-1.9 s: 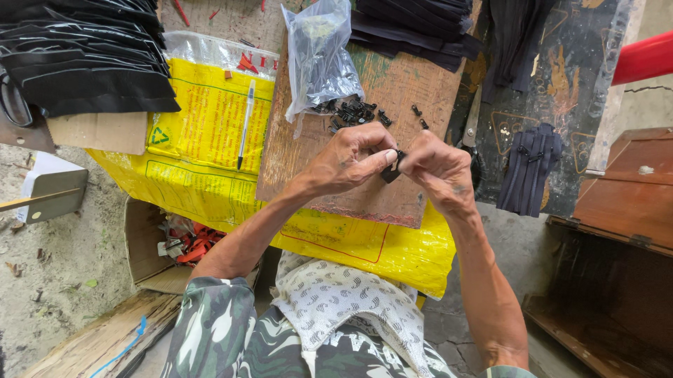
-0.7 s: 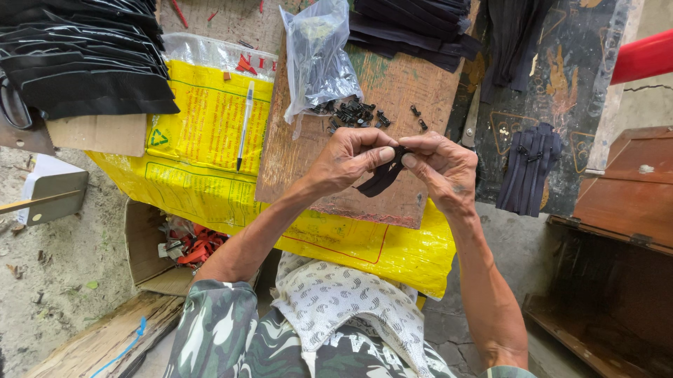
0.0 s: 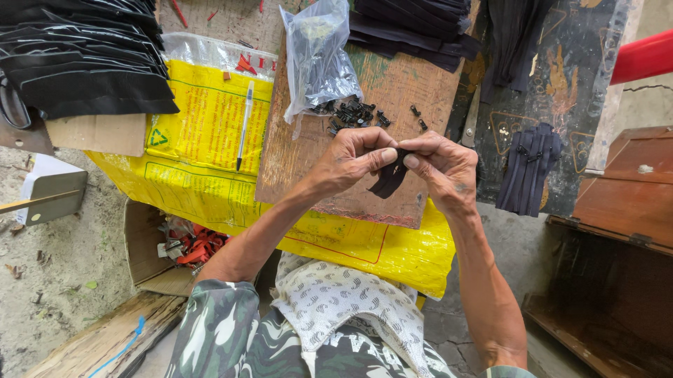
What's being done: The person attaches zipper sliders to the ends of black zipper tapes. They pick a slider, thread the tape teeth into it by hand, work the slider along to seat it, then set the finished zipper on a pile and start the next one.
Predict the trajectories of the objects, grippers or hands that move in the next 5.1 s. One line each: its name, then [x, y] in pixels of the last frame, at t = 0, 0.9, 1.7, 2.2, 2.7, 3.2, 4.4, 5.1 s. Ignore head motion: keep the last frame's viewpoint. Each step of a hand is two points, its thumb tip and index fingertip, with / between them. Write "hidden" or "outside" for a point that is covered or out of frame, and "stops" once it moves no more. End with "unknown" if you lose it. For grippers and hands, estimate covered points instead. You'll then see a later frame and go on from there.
black zipper tape: [390, 176] [389, 178] [393, 182] [397, 180] [397, 175] [390, 175] [448, 170] [523, 166]
left hand: [393, 155]/[397, 156] [398, 154]/[396, 158] [399, 158]/[398, 163] [399, 157]/[400, 163] [399, 151]/[399, 156] [398, 143]/[399, 149] [403, 156]/[404, 143] [367, 135]/[368, 128]
right hand: [404, 162]/[404, 144] [408, 156]/[408, 153] [408, 160]/[410, 157] [413, 159]/[420, 157] [418, 155]/[425, 150] [400, 166]/[404, 157] [469, 170]/[482, 154] [505, 119]/[515, 112]

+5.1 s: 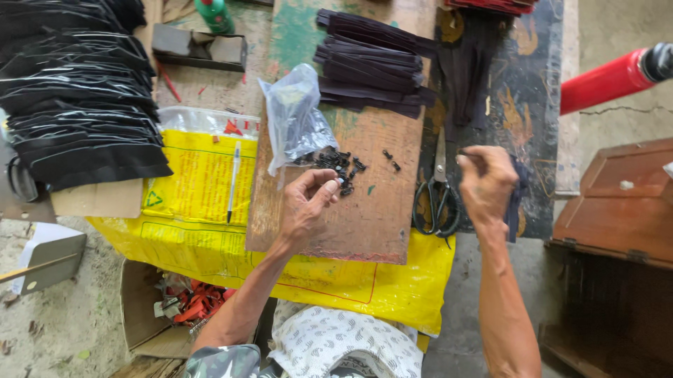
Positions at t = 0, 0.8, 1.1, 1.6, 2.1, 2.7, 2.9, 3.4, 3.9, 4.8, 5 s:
black zipper tape: hidden [355, 57] [353, 61] [353, 207] [348, 243] [350, 242] [340, 261] [315, 244] [329, 230] [358, 227] [357, 238]
small black zipper slider: hidden hidden hidden hidden hidden hidden hidden [344, 178] [361, 191] [394, 193] [372, 209]
left hand: [335, 185]/[336, 177] [312, 162]/[315, 157] [317, 160]/[320, 153] [353, 205]/[356, 194] [354, 220]/[355, 216] [355, 246]/[351, 234] [344, 253]/[342, 247] [314, 227]/[318, 225] [328, 212]/[331, 210] [357, 213]/[360, 210] [363, 218]/[368, 215]
right hand: [462, 158]/[469, 152] [365, 69]/[369, 56] [367, 90]/[373, 90] [376, 191]/[373, 175] [359, 223]/[360, 214] [365, 218]/[362, 218] [354, 226]/[349, 226] [345, 181]/[343, 174] [367, 193]/[363, 181] [402, 196]/[396, 190] [382, 209]/[380, 198]

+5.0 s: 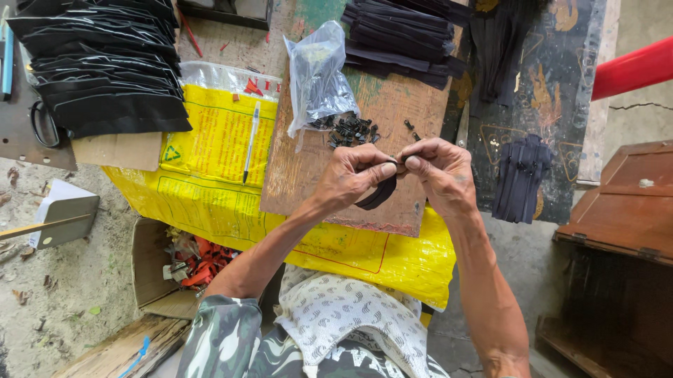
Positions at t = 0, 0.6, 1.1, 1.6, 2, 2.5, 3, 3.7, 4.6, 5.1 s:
black zipper tape: [382, 191] [380, 193] [394, 175] [400, 174] [400, 177] [399, 182] [394, 181] [392, 184] [403, 188] [406, 185]
small black zipper slider: [401, 162] [402, 163] [402, 140] [402, 144] [407, 151] [407, 154] [406, 158] hidden [412, 168] [413, 160]
left hand: [392, 169]/[396, 168] [395, 165]/[398, 169] [394, 149]/[395, 154] [397, 155]/[398, 160] [401, 160]/[400, 163] [402, 165]/[396, 167] [399, 161]/[403, 162] [397, 164]/[404, 159] [407, 165]/[407, 168] [408, 161]/[407, 164]
right hand: [412, 161]/[410, 151] [408, 164]/[406, 156] [415, 152]/[414, 131] [414, 165]/[420, 139] [416, 173]/[424, 136] [415, 172]/[413, 141] [412, 170]/[413, 150] [410, 169]/[412, 150] [415, 167]/[418, 161] [418, 162]/[423, 161]

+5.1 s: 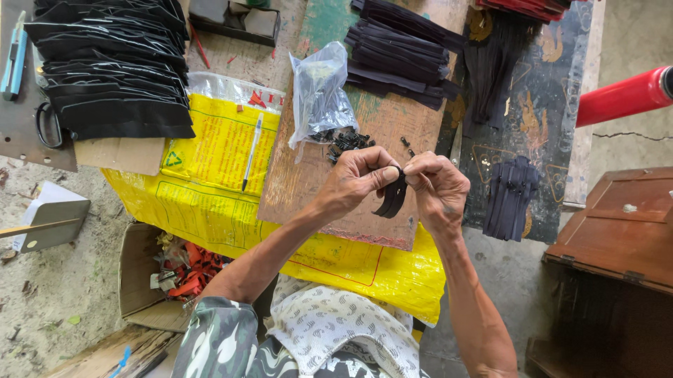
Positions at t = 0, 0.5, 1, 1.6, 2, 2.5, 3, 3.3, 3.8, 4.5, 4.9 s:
black zipper tape: [394, 195] [392, 194] [391, 194] [386, 181] [388, 184] [391, 184] [501, 201] [506, 197] stops
black zipper tape: hidden hidden hidden hidden hidden hidden hidden hidden hidden [415, 79] [386, 173]
left hand: [396, 173]/[396, 176] [389, 170]/[392, 174] [388, 170]/[391, 174] [389, 156]/[388, 163] [392, 153]/[388, 161] [395, 144]/[392, 152] [382, 160]/[383, 158] [371, 156]/[373, 154] [361, 135]/[361, 142] [360, 115]/[357, 110] [394, 167]/[398, 157]
right hand: [406, 174]/[411, 174] [401, 174]/[416, 162] [401, 175]/[414, 164] [385, 184]/[398, 172] [395, 170]/[400, 161] [402, 172]/[405, 167] [518, 184]/[521, 180] [528, 179]/[533, 171] [427, 89]/[428, 76] [424, 79]/[422, 70] [408, 143]/[410, 136]

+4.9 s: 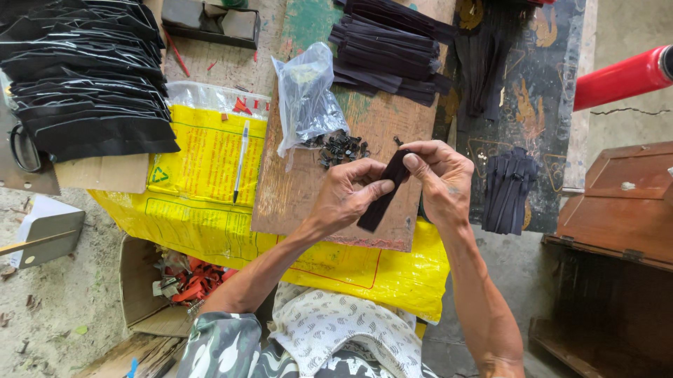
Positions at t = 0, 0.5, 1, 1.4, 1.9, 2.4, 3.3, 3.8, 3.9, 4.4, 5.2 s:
black zipper tape: [384, 190] [379, 201] [378, 197] [347, 220] [336, 199] [355, 203] [375, 212] [377, 209] [380, 199] [386, 201] [389, 206]
small black zipper slider: hidden hidden hidden hidden [364, 151] [412, 143] [401, 174] [395, 170] [400, 161] [393, 166] [399, 176]
left hand: [392, 184]/[396, 173] [385, 178]/[384, 174] [383, 197]/[378, 186] [358, 205]/[356, 202] [341, 176]/[342, 178] [363, 174]/[367, 172] [391, 178]/[395, 177] [391, 176]/[393, 177] [387, 169]/[390, 171] [388, 173]/[389, 176] [393, 186]/[389, 187]
right hand: [406, 158]/[407, 150] [392, 177]/[390, 170] [395, 172]/[391, 171] [392, 181]/[390, 175] [364, 149]/[361, 141] [418, 148]/[413, 141] [410, 175]/[408, 165] [396, 177]/[397, 167] [407, 168]/[409, 148] [405, 186]/[410, 155] [407, 192]/[410, 155]

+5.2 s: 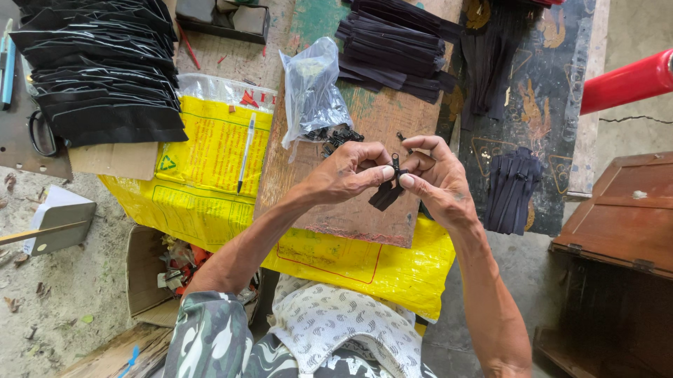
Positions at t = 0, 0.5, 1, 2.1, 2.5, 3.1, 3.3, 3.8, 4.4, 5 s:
black zipper tape: [386, 193] [378, 195] [379, 193] [385, 198] [389, 199] [390, 192] [390, 189] [383, 180] [386, 189] [394, 188]
left hand: [391, 173]/[386, 175] [390, 175]/[386, 176] [392, 171]/[397, 169] [391, 169]/[393, 172] [397, 168]/[399, 170] [398, 165]/[392, 172] [396, 160]/[396, 165] [393, 154]/[395, 157] [399, 168]/[401, 159] [397, 182]/[401, 177]
right hand: [404, 178]/[408, 143] [398, 181]/[396, 171] [404, 178]/[406, 159] [402, 177]/[404, 164] [407, 172]/[414, 157] [407, 166]/[411, 166] [407, 163]/[412, 162] [388, 176]/[405, 163] [407, 166]/[410, 155] [415, 168]/[418, 159]

